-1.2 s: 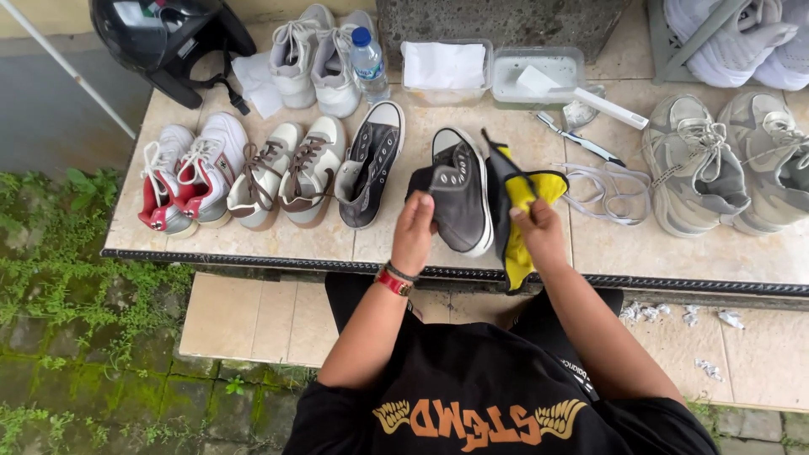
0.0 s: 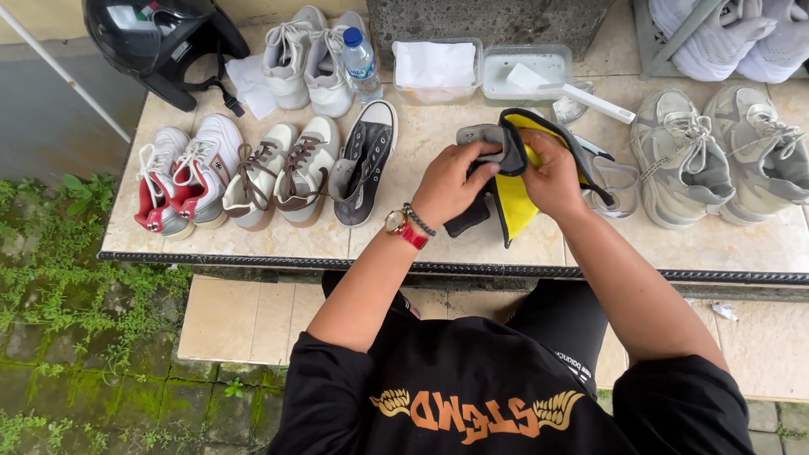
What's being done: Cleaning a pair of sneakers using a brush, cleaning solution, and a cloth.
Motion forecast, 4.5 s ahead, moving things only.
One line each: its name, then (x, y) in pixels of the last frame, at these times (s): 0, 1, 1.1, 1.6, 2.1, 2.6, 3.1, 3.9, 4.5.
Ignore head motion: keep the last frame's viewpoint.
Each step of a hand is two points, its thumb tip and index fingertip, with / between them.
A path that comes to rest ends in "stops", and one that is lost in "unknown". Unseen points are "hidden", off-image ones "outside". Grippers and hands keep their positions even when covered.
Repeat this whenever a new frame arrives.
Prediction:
dark gray high-top sneaker: (483, 171) (483, 241) (477, 230) (475, 244) (461, 207) (464, 218) (477, 202) (474, 199) (479, 173)
yellow and gray cloth: (531, 171) (499, 193) (504, 202) (460, 163) (544, 156) (514, 181) (520, 190) (509, 192) (546, 205)
left hand: (497, 162)/(500, 149) (484, 176)/(492, 168) (480, 178)/(488, 172) (479, 178)/(487, 167) (429, 154)/(433, 157) (457, 148)/(479, 159) (476, 161)/(481, 163) (468, 163)/(478, 158) (496, 130)/(496, 139)
right hand: (510, 152)/(509, 139) (507, 128)/(497, 160) (519, 120)/(506, 148) (488, 147)/(479, 167) (562, 152)/(559, 148) (518, 156)/(522, 137) (512, 200)/(544, 142) (494, 198)/(539, 139) (553, 192)/(559, 178)

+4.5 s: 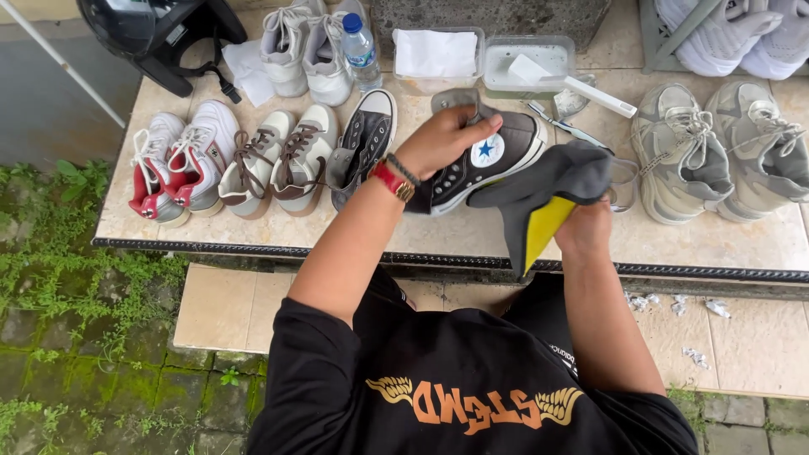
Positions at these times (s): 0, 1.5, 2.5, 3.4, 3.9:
dark gray high-top sneaker: (480, 162) (462, 192) (467, 190) stops
yellow and gray cloth: (546, 196) (574, 207) (561, 209) (535, 205) (518, 214)
left hand: (498, 117)/(498, 128) (452, 160)/(462, 126) (434, 217)/(436, 216) (452, 220)/(446, 223) (457, 211)/(460, 198)
right hand: (554, 183)/(560, 169) (614, 200)/(603, 188) (592, 205)/(586, 193) (555, 195)/(552, 183) (541, 168)/(533, 154)

